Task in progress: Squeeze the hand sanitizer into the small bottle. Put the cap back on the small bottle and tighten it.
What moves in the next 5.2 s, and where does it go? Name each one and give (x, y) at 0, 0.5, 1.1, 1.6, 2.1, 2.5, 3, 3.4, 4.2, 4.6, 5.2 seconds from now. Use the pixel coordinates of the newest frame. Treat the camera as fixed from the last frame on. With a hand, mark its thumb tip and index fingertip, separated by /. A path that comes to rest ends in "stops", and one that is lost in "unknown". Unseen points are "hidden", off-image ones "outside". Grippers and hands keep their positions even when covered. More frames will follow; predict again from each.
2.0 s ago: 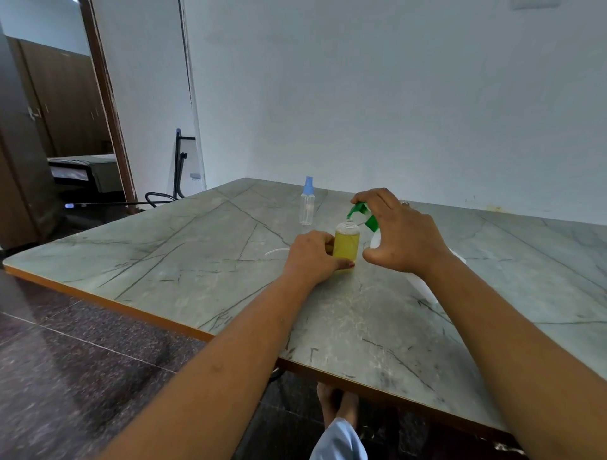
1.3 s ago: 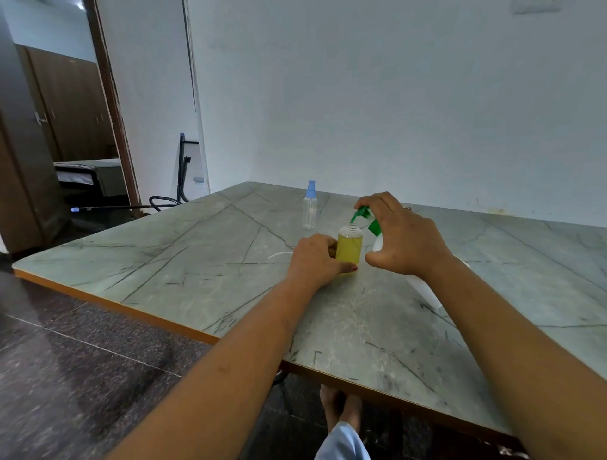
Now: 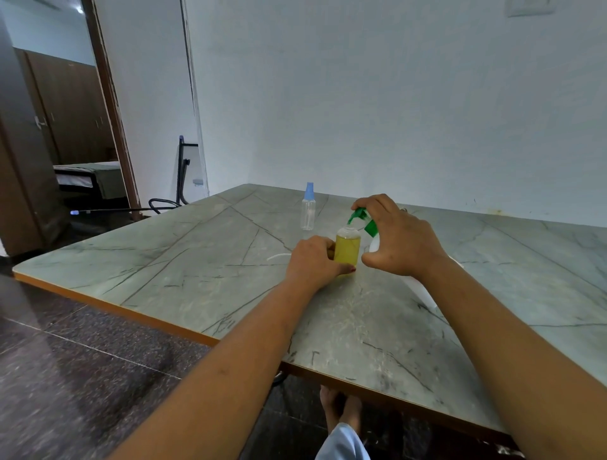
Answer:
white sanitizer bottle with green pump: (395, 256) (394, 257) (394, 257) (393, 256) (394, 256) (395, 256) (394, 256) (407, 256) (411, 242) (413, 234) (413, 234)
small bottle of yellow liquid: (347, 251) (347, 251) (346, 251) (346, 251) (347, 250) (348, 251) (347, 250) (347, 250) (347, 250) (346, 250) (293, 250)
left hand: (354, 262)/(332, 243) (355, 262)/(332, 244) (355, 263)/(333, 245) (354, 262)/(332, 246) (354, 262)/(332, 245) (354, 262)/(333, 245) (355, 262)/(333, 245) (355, 263)/(333, 246) (356, 265)/(334, 248) (359, 266)/(332, 242) (301, 264)/(283, 248)
right hand: (361, 257)/(355, 210) (359, 258)/(353, 210) (361, 258)/(353, 211) (358, 258)/(351, 211) (359, 258)/(352, 212) (362, 258)/(354, 213) (359, 256)/(353, 211) (371, 247)/(370, 195) (380, 218)/(442, 171) (391, 186)/(484, 137) (354, 231)/(345, 220)

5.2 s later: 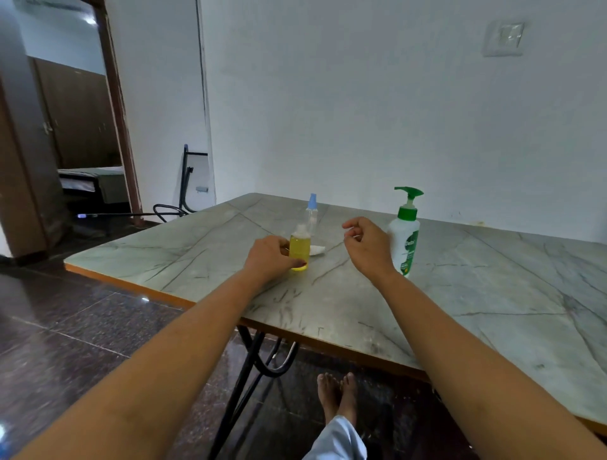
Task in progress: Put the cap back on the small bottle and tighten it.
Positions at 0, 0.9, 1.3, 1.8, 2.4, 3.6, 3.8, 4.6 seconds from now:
small bottle of yellow liquid: (300, 250) (287, 243) stops
white spray cap with tube: (316, 250) (323, 220) (324, 201) (279, 290) (305, 291) (309, 185) (317, 170) (289, 212)
left hand: (306, 262)/(291, 249) (292, 253)/(278, 238) (294, 254)/(279, 228) (282, 249)/(267, 225) (296, 250)/(282, 234) (294, 240)/(282, 230) stops
right hand: (352, 235)/(344, 226) (309, 222)/(315, 218) (332, 199)/(319, 187) (255, 280)/(257, 260) (281, 298)/(277, 283) (304, 194)/(305, 180) (314, 171)/(320, 163) (284, 216)/(285, 207)

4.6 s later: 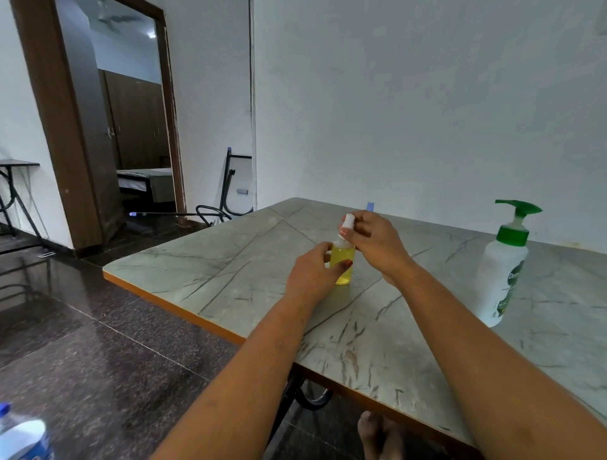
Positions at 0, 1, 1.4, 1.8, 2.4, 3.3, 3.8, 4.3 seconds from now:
left hand: (350, 257)/(336, 243) (352, 259)/(343, 245) (357, 262)/(342, 242) stops
right hand: (341, 230)/(342, 219) (349, 233)/(341, 222) (334, 239)/(347, 225) (344, 243)/(350, 217) (341, 241)/(348, 221) (342, 241)/(343, 218) (346, 239)/(346, 219) (344, 243)/(353, 224)

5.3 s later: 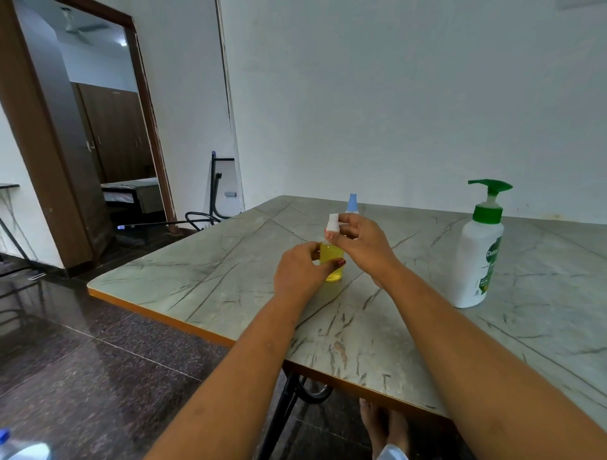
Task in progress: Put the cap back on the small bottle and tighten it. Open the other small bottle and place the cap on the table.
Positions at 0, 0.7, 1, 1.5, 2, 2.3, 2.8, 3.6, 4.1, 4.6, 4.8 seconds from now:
small bottle of yellow liquid: (331, 258) (301, 234) (293, 224) stops
white spray cap with tube: (333, 225) (301, 208) (293, 201) stops
small empty clear bottle: hidden hidden (348, 226) (348, 226) (347, 228) (330, 235) (348, 272) stops
blue spray cap: (352, 203) (352, 203) (352, 203) (352, 203) (349, 204) (331, 209) (350, 237) (347, 234) stops
left hand: (343, 255)/(324, 243) (289, 244)/(284, 221) (278, 240)/(277, 224) (296, 235)/(295, 223) (317, 242)/(313, 228) (333, 233)/(323, 224) (355, 260)/(346, 246) stops
right hand: (326, 231)/(332, 216) (292, 236)/(304, 224) (286, 226)/(297, 217) (351, 200)/(372, 188) (336, 227)/(349, 228) (322, 245)/(327, 238) (352, 249)/(355, 227) (349, 237)/(343, 219) (339, 238)/(342, 224) (344, 233)/(343, 221) (341, 238)/(341, 221)

